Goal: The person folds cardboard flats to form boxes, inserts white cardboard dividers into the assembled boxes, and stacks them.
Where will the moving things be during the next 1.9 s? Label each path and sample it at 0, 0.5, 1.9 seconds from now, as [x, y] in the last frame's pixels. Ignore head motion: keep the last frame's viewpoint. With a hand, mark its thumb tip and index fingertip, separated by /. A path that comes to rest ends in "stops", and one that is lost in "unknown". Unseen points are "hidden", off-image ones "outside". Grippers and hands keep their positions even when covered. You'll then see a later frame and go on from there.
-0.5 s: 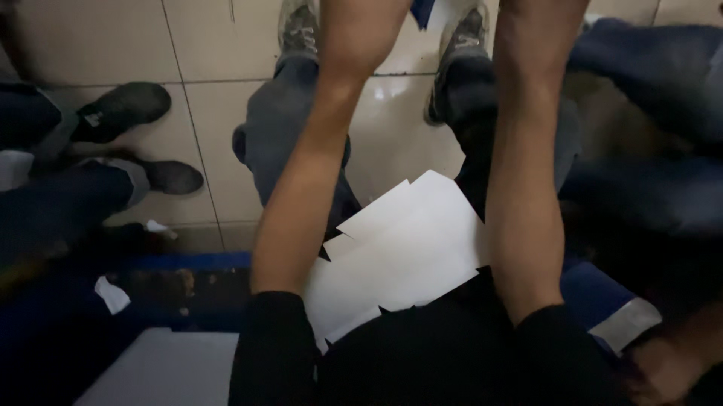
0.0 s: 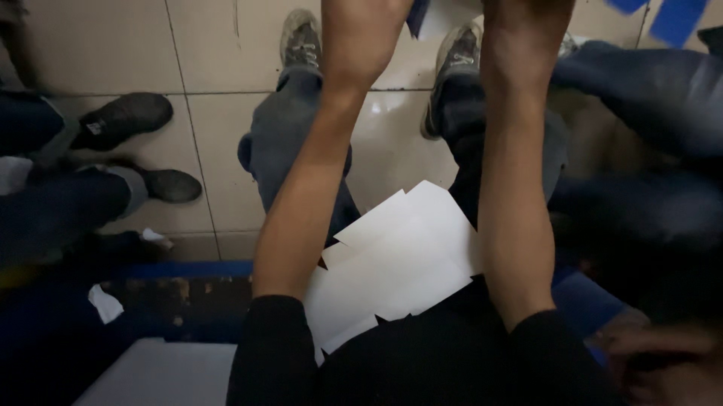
blue and white Blue Turtle cardboard box: [443, 14] [532, 27] outside

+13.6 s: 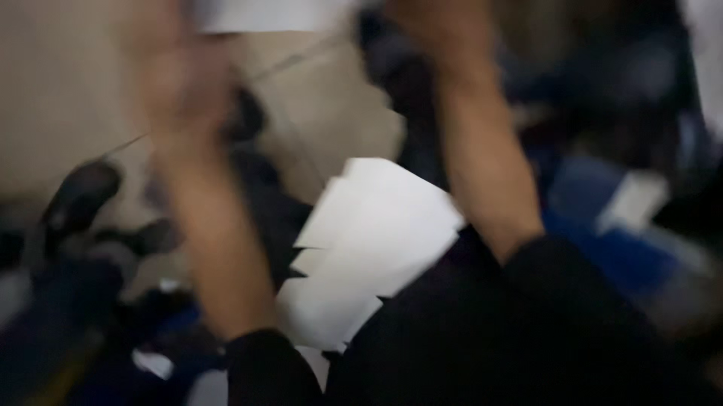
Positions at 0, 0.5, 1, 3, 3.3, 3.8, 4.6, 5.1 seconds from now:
blue and white Blue Turtle cardboard box: [269, 14] [424, 96] [562, 169] hidden hidden hidden hidden hidden
white-backed blue die-cut cardboard flat: [367, 246] [367, 246] [367, 246] [398, 219] [391, 210] [350, 90] outside outside

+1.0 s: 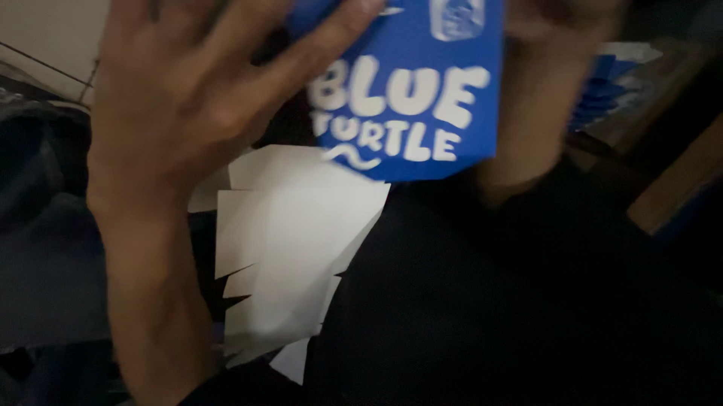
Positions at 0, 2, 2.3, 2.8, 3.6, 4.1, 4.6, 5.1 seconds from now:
white-backed blue die-cut cardboard flat: [296, 246] [287, 199] [275, 194] [119, 100] outside outside outside outside
left hand: [280, 67]/[333, 19] [137, 150]/[110, 145] [145, 186]/[136, 185] outside outside outside outside outside
right hand: [369, 78]/[379, 64] [280, 109]/[247, 50] [192, 122]/[185, 116] outside outside outside outside outside

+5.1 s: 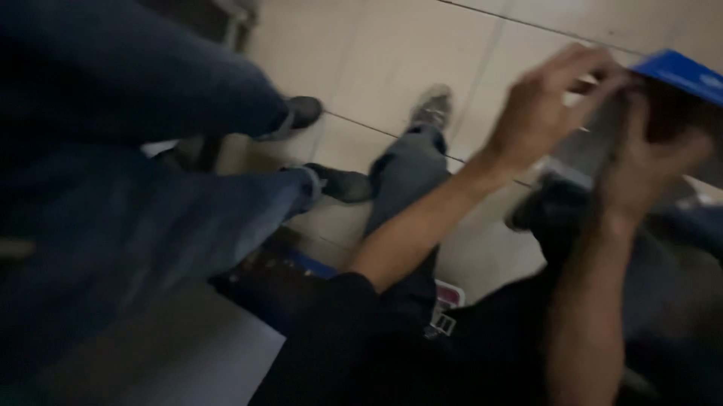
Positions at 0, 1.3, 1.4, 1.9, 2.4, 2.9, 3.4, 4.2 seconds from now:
white-backed blue die-cut cardboard flat: [655, 107] [612, 87] [617, 105] [625, 126] [628, 126] [635, 119] [626, 98] [719, 142]
left hand: [612, 87]/[612, 75] [626, 76]/[623, 58] [616, 79]/[614, 60] [630, 102]/[627, 94] [632, 103]/[642, 90] [627, 104]/[643, 84] [622, 109]/[633, 88] [599, 65]/[573, 22]

